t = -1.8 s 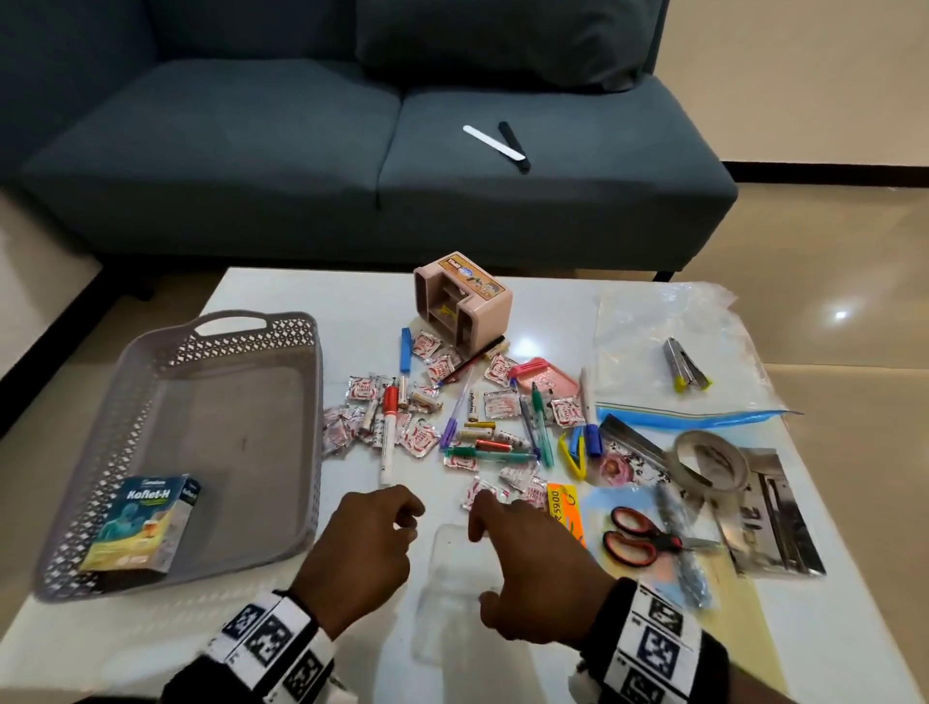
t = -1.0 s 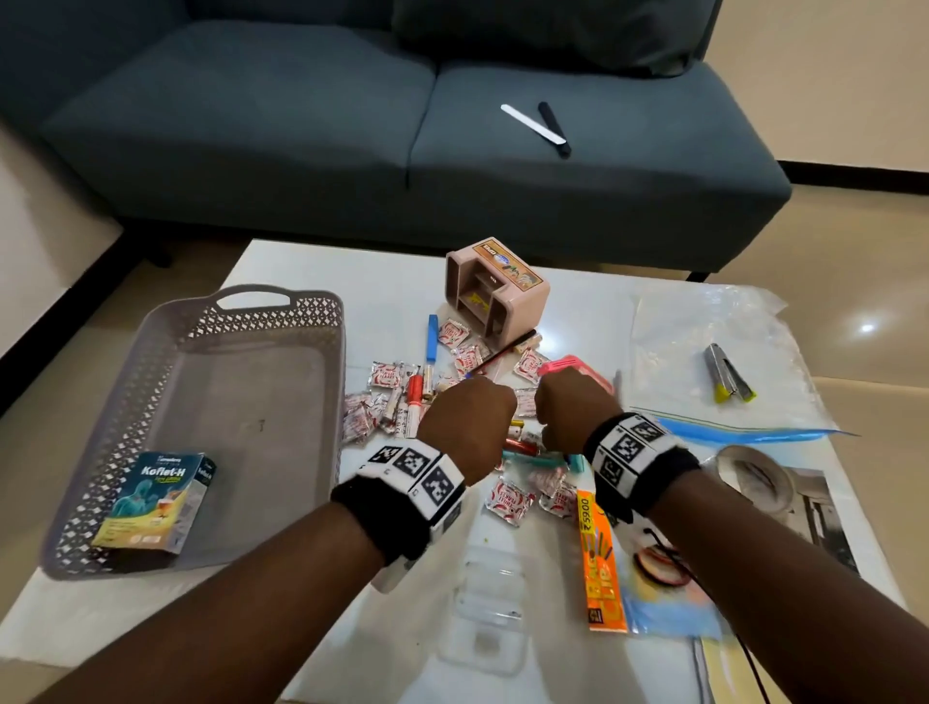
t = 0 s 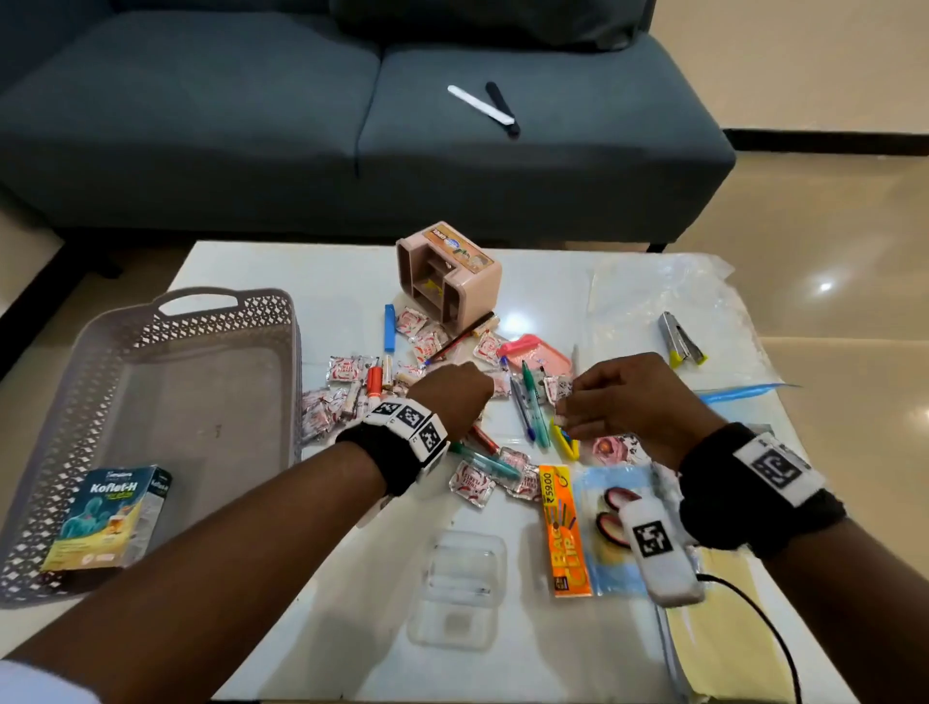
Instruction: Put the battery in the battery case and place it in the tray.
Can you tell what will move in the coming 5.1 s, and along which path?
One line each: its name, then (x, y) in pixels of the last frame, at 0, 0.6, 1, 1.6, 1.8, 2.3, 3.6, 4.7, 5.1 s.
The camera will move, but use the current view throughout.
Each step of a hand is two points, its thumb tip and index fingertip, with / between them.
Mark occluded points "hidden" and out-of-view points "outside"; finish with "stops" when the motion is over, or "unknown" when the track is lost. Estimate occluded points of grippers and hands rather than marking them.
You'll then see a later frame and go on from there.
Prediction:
white battery with black lettering: hidden (461, 435) (444, 579) (443, 569) (443, 566) (443, 558) stops
silver-white battery: (563, 392) (493, 522) (467, 577) (460, 566) (458, 563) (453, 555) stops
yellow battery: (465, 406) (465, 406) (465, 406) (465, 406) (465, 406) (465, 406) (457, 451) hidden hidden
red battery: (485, 438) (485, 438) (485, 438) (485, 438) (485, 438) (485, 438) (508, 466) (463, 559) (459, 556)
left hand: (470, 405)/(473, 399) (465, 457)/(471, 431) (456, 571)/(443, 544) (429, 550)/(428, 525) (427, 547)/(420, 525) (415, 485)/(408, 467) (472, 435)/(452, 429) (440, 534)/(432, 521) (426, 533)/(422, 524)
right hand: (564, 409)/(572, 410) (492, 518)/(506, 515) (452, 567)/(487, 547) (445, 564)/(482, 546) (449, 560)/(471, 540) (487, 440)/(502, 431) (509, 461)/(518, 465) (446, 543)/(479, 530) (464, 542)/(481, 526)

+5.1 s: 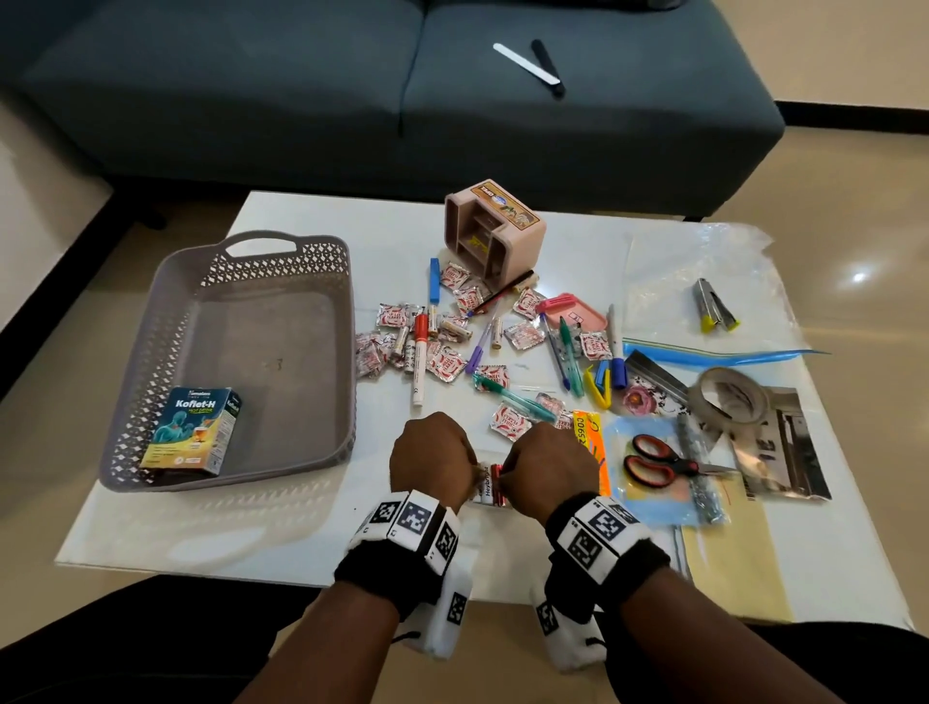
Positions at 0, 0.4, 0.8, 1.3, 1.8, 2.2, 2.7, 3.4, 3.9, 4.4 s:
grey battery: (496, 334) (496, 334) (500, 331) (504, 327) (534, 363) (530, 417) (528, 440) (525, 471) hidden hidden
white battery: (454, 329) (454, 329) hidden hidden hidden hidden hidden (468, 440) (468, 453) (456, 459)
left hand: (470, 460)/(466, 453) (477, 456)/(464, 448) (438, 327)/(436, 312) (464, 323)/(474, 319) (484, 305)/(496, 286) (503, 420)/(503, 399) (494, 472)/(491, 454) (489, 460)/(464, 441) (487, 468)/(464, 452) (463, 476)/(454, 464)
right hand: (503, 472)/(517, 461) (504, 468)/(519, 459) (502, 319)/(518, 311) (504, 318)/(516, 317) (538, 360)/(543, 366) (529, 408)/(547, 408) (527, 460)/(543, 439) (519, 464)/(535, 452) (506, 469)/(521, 454) (506, 480)/(520, 458)

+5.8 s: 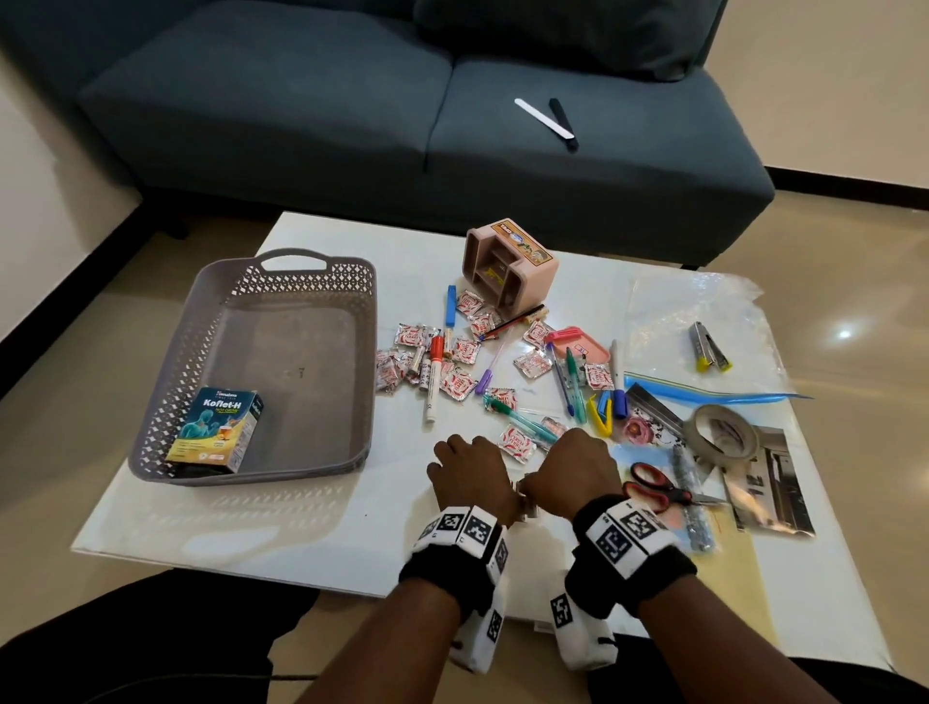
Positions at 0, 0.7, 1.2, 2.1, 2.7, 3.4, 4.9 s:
white battery: (417, 360) (417, 360) (402, 347) (371, 322) (460, 364) hidden hidden
silver battery: (425, 373) (425, 373) hidden hidden (512, 368) hidden hidden
left hand: (510, 482)/(482, 456) (488, 476)/(480, 457) (444, 361)/(437, 353) (395, 308)/(380, 315) (469, 377)/(467, 358) (501, 480)/(499, 472) (531, 451)/(489, 446)
right hand: (525, 482)/(558, 464) (503, 490)/(518, 472) (532, 430)/(535, 427) (439, 327)/(457, 313) (522, 366)/(519, 365) (513, 473)/(527, 467) (558, 392)/(575, 398)

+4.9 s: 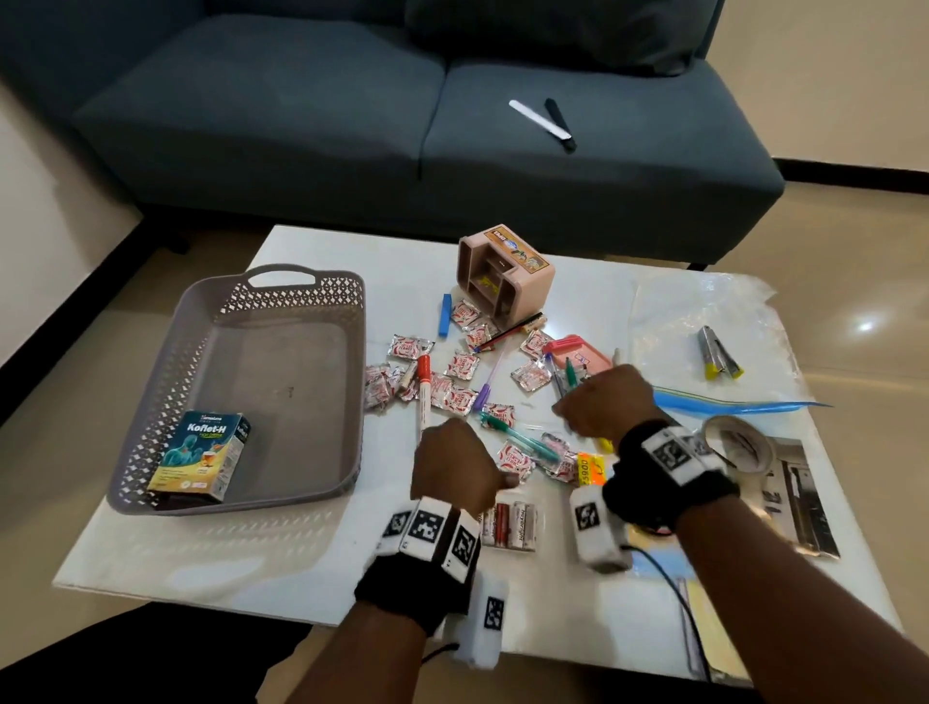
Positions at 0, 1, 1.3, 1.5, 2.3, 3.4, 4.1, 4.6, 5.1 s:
white battery: hidden (567, 328) (606, 339) (557, 428) hidden hidden (526, 515) stops
white battery: hidden hidden hidden (494, 431) (496, 506) (479, 504) (494, 513) stops
left hand: (526, 472)/(483, 467) (426, 363)/(419, 355) (448, 336)/(442, 318) (502, 450)/(501, 437) (484, 511)/(494, 495) (488, 523)/(490, 492) (474, 514)/(461, 508) (480, 515)/(466, 514) (487, 500)/(495, 489)
right hand: (555, 408)/(573, 414) (547, 334)/(568, 331) (609, 361)/(597, 329) (554, 437)/(551, 417) (483, 511)/(515, 512) (488, 506)/(514, 495) (537, 507)/(557, 502) (541, 506)/(547, 513) (504, 507)/(514, 509)

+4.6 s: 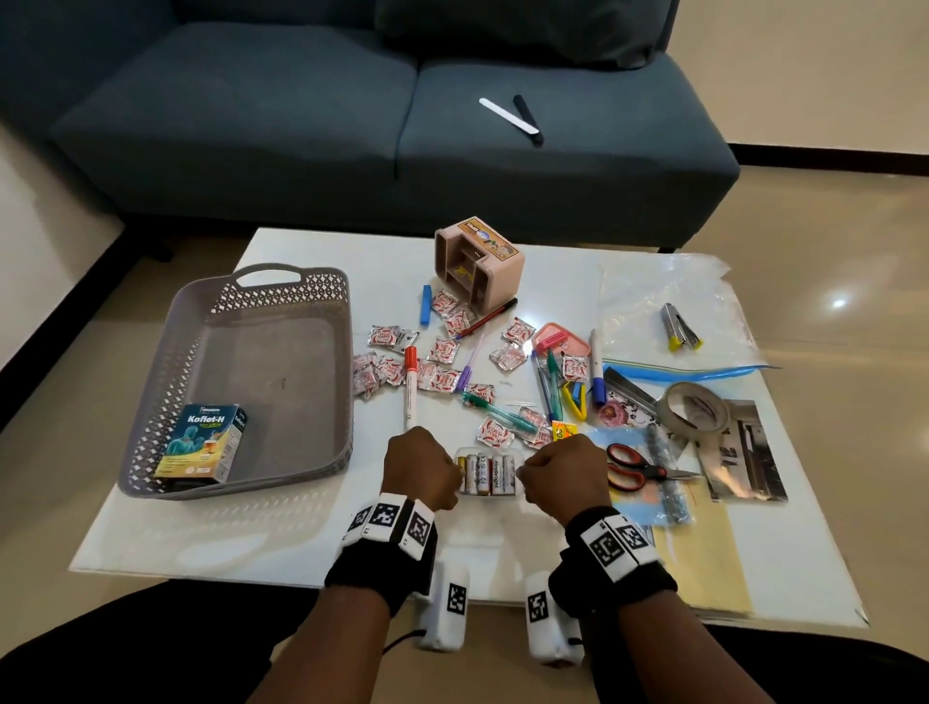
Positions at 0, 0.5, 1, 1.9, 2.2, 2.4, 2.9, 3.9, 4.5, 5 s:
pink case lid: (562, 344) (562, 344) (562, 344) (557, 337) (537, 352) (533, 353) (529, 358) (484, 477) stops
green pen: (555, 385) (555, 385) (555, 385) (545, 397) (507, 407) (507, 399) (501, 394) stops
dark blue pen: (541, 383) (541, 383) (541, 383) (531, 398) (511, 403) (498, 407) (492, 398) stops
red and white sachet: (575, 369) (575, 369) (575, 369) (562, 369) (530, 381) (524, 379) (523, 411) stops
left hand: (465, 481)/(452, 481) (470, 466)/(478, 457) (473, 450)/(473, 442) (553, 385)/(553, 359) (516, 387)/(526, 361) (512, 385)/(503, 356) (497, 367)/(485, 342) (467, 463)/(458, 456) (461, 463)/(454, 465) (465, 458)/(455, 464)
right hand: (519, 469)/(525, 475) (485, 471)/(496, 474) (496, 480)/(497, 491) (549, 342)/(577, 333) (537, 358)/(559, 340) (539, 350)/(559, 341) (533, 364)/(544, 353) (489, 499)/(483, 453) (486, 501)/(479, 443) (507, 456)/(511, 454)

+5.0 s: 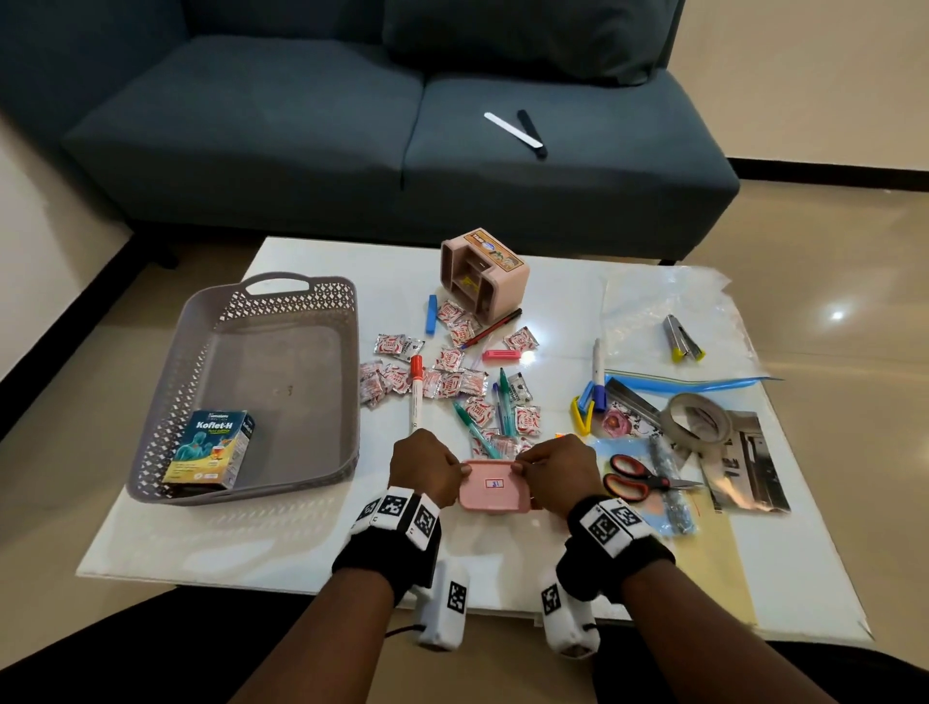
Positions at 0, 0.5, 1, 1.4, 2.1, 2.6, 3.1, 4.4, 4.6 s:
left hand: (471, 467)/(461, 473) (471, 470)/(456, 470) (471, 498)/(458, 481) (467, 504)/(455, 474) (491, 500)/(472, 508) (492, 453)/(477, 457) (476, 508)/(458, 484) (475, 464)/(466, 464) (476, 462)/(468, 468)
right hand: (512, 465)/(516, 463) (515, 468)/(522, 474) (522, 502)/(523, 483) (524, 502)/(516, 484) (514, 463)/(522, 466) (527, 513)/(516, 509) (521, 493)/(526, 496) (536, 488)/(521, 491) (538, 484)/(524, 491)

